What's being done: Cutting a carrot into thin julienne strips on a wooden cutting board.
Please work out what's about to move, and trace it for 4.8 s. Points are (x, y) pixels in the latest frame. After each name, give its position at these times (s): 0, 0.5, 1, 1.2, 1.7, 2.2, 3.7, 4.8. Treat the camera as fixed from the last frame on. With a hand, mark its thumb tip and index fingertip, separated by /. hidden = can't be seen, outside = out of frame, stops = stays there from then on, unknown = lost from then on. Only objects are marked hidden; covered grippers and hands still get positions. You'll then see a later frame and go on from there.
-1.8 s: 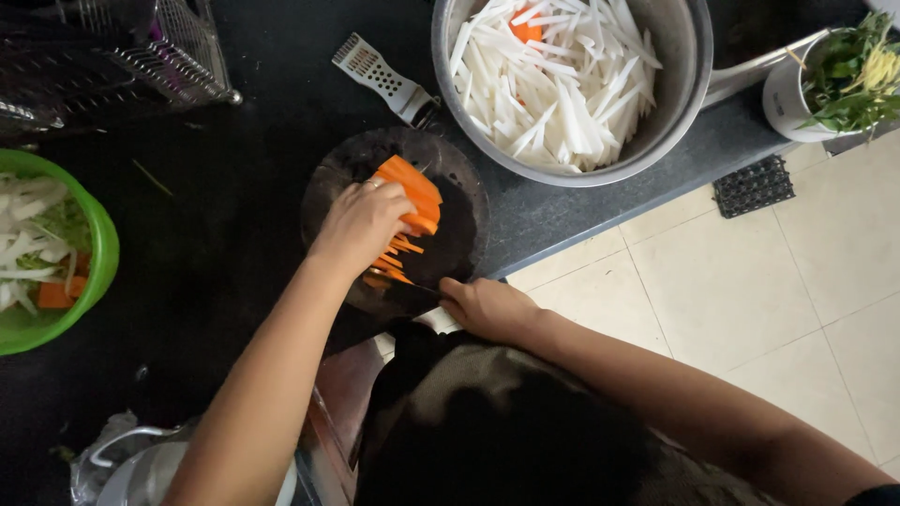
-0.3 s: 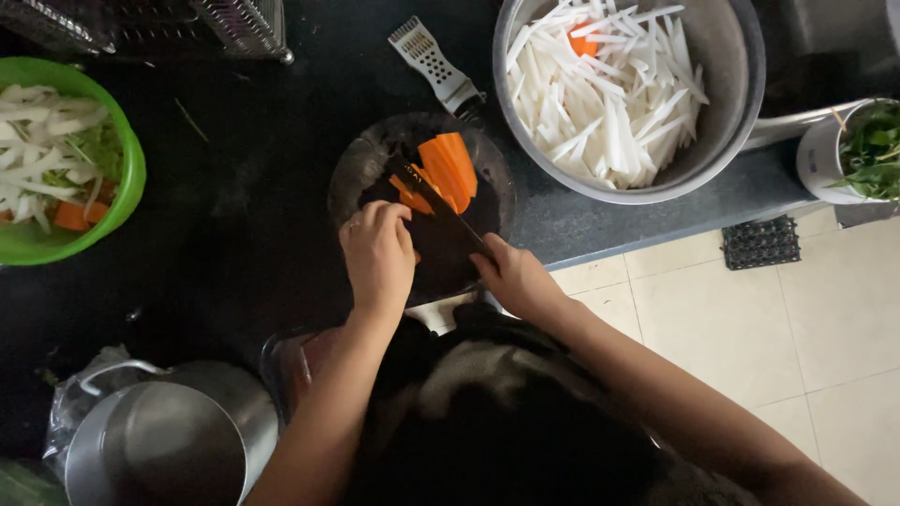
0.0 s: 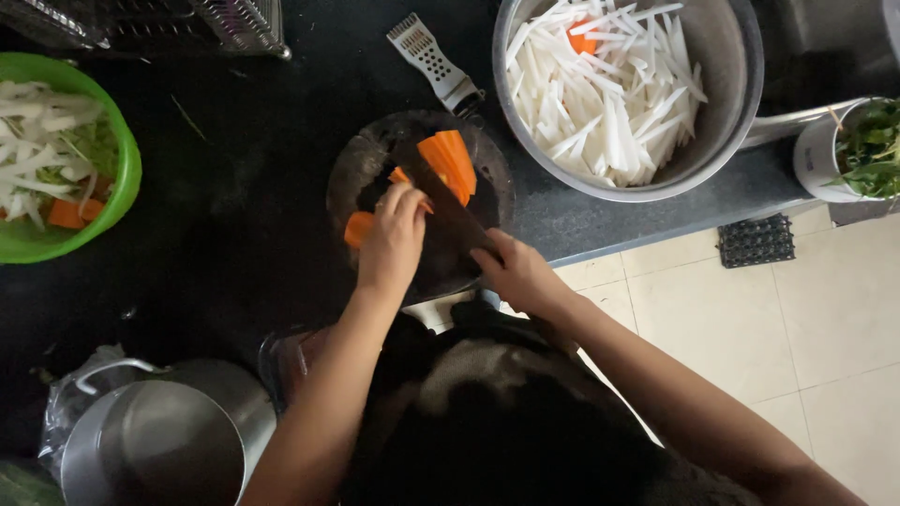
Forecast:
kitchen knife with wooden handle: (464, 225) (450, 242) (445, 254) (449, 247) (452, 241) (447, 243) (437, 246) (441, 252)
tapered carrot slab: (361, 229) (387, 237) stops
left hand: (422, 212)/(424, 200) (376, 247)/(376, 240) (382, 258)/(394, 246) (390, 260)/(399, 244) (403, 247)/(403, 234) (396, 258)/(400, 237) (391, 250)/(386, 243) (393, 257)/(384, 241)
right hand: (473, 256)/(481, 251) (466, 271)/(470, 263) (465, 280)/(469, 272) (470, 269)/(470, 259) (466, 269)/(473, 262) (466, 270)/(472, 263) (464, 276)/(469, 266) (463, 280)/(470, 271)

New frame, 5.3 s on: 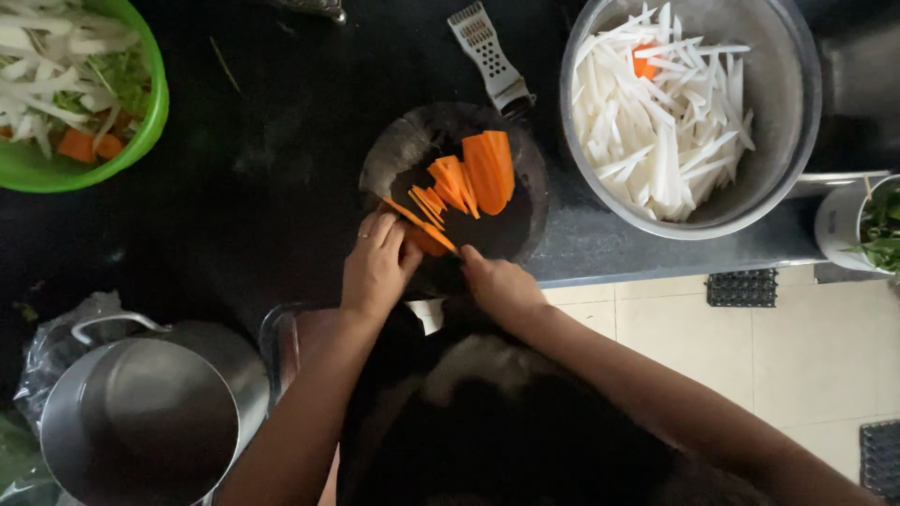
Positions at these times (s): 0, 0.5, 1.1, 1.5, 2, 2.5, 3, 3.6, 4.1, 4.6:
kitchen knife with wooden handle: (450, 252) (457, 252) (443, 246) (454, 253) (444, 249) (449, 248) (446, 243) (450, 247) (448, 250) (469, 237)
right hand: (468, 272)/(469, 259) (477, 279)/(482, 270) (458, 271)/(462, 249) (477, 283)/(475, 267) (458, 271)/(458, 255) (474, 281)/(473, 264) (462, 270)/(461, 251) (465, 278)/(469, 260) (465, 279)/(466, 260) (480, 266)/(490, 259)

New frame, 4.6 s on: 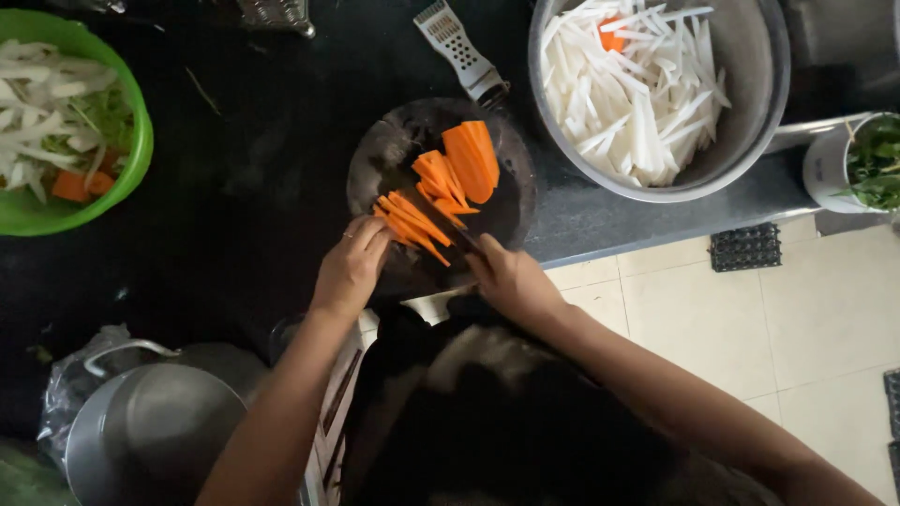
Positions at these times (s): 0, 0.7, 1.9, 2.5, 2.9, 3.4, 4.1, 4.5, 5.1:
kitchen knife with wooden handle: (456, 235) (501, 241) (472, 236) (472, 229) (478, 229) (465, 243) stops
long rounded carrot slab: (467, 163) (467, 163) (371, 199) (422, 219) (419, 225) (396, 240) (414, 218) stops
left hand: (390, 243)/(392, 235) (400, 217)/(403, 203) (367, 213)/(372, 201) (405, 236)/(412, 205) (424, 238)/(415, 200) (412, 251)/(379, 237) (419, 232)/(417, 214) (425, 238)/(410, 217) (421, 243)/(407, 225)
right hand: (470, 262)/(480, 255) (509, 271)/(519, 264) (478, 253)/(482, 244) (485, 252)/(492, 248) (489, 253)/(498, 250) (477, 267)/(484, 259) (479, 263)/(479, 251) stops

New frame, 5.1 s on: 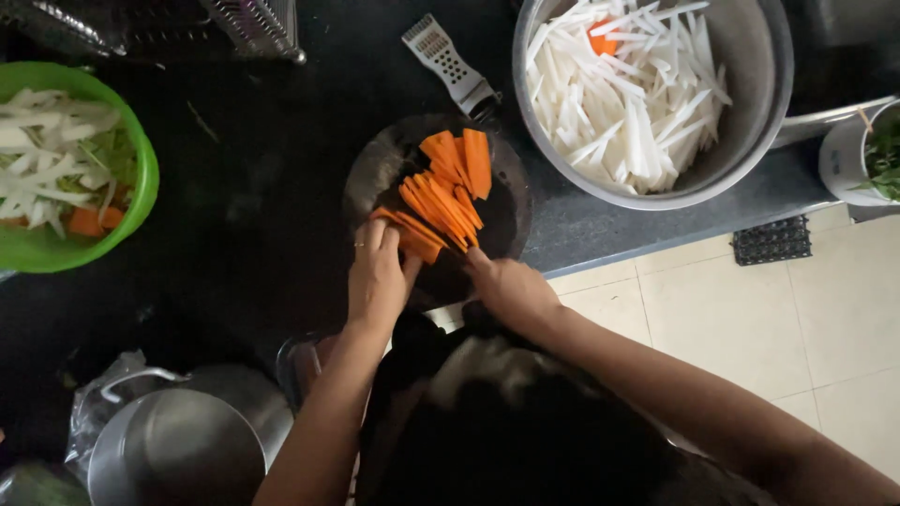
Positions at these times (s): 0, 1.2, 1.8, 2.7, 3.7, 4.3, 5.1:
left hand: (413, 255)/(398, 238) (414, 252)/(399, 238) (413, 254)/(400, 243) (411, 251)/(397, 246) (408, 253)/(400, 246) (407, 249)/(403, 241) (421, 252)/(422, 240)
right hand: (473, 274)/(473, 261) (456, 267)/(456, 251) (468, 278)/(471, 265) (463, 276)/(465, 264) (467, 276)/(465, 261) (461, 267)/(462, 248) (472, 273)/(486, 249)

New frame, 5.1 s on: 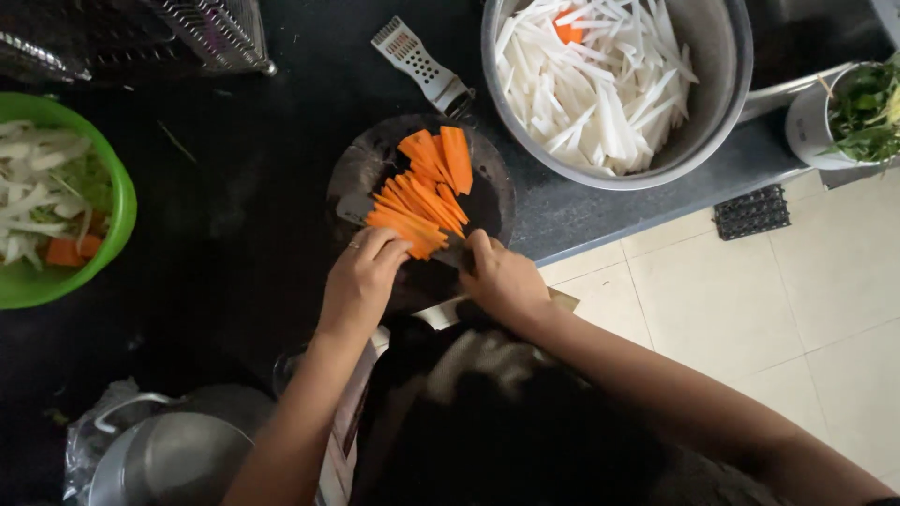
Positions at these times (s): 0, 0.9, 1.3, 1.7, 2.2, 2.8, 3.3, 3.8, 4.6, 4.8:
kitchen knife with wooden handle: (447, 253) (437, 288) (434, 292) (425, 286) (444, 256) (442, 242) (449, 242) (444, 241) (433, 244) (440, 245)
short rectangular carrot slab: (456, 159) (456, 159) (460, 163) (436, 151) (377, 239) (386, 237) (392, 237) (392, 241) (387, 235) (384, 239)
pile of julienned carrot strips: (415, 215) (434, 218) (434, 218) (434, 218) (418, 209) (436, 185) stops
left hand: (408, 258)/(409, 247) (436, 168)/(428, 155) (462, 166)/(436, 133) (427, 149)/(411, 135) (375, 252)/(378, 243) (382, 251)/(372, 227) (400, 249)/(393, 228) (402, 244)/(392, 234) (408, 250)/(373, 229) (410, 252)/(375, 233)
right hand: (461, 275)/(473, 251) (464, 309)/(456, 274) (463, 312)/(452, 271) (447, 308)/(444, 279) (451, 275)/(460, 266) (456, 267)/(454, 246) (461, 265)/(458, 246) (462, 272)/(462, 257) (453, 270)/(448, 250) (461, 271)/(456, 250)

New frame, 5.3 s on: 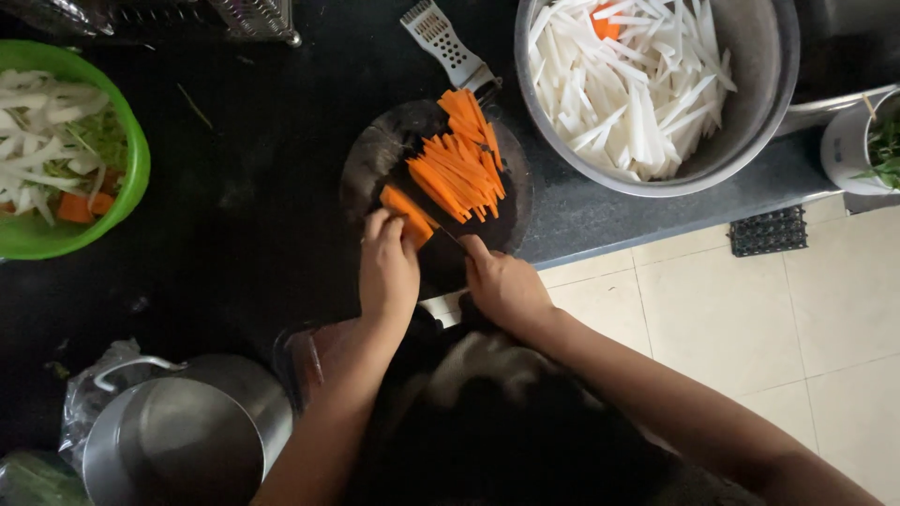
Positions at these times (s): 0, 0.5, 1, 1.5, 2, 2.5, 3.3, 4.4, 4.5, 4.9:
kitchen knife with wooden handle: (450, 235) (446, 244) (441, 247) (447, 236) (440, 242) (442, 246) (456, 227) (489, 276) (506, 273) (563, 281)
left hand: (411, 237)/(403, 220) (419, 236)/(408, 227) (417, 236)/(405, 224) (422, 229)/(411, 222) (419, 235)/(411, 226) (413, 231)/(408, 226) (414, 223)/(411, 222) (467, 126)/(482, 100) (485, 121)/(496, 90) (477, 160)/(477, 153)
right hand: (469, 263)/(465, 245) (469, 281)/(465, 258) (468, 290)/(462, 266) (463, 270)/(463, 255) (457, 272)/(456, 258) (461, 281)/(461, 265) (464, 263)/(469, 250) (514, 307)/(509, 274) (537, 310)/(533, 276) (574, 334)/(587, 299)

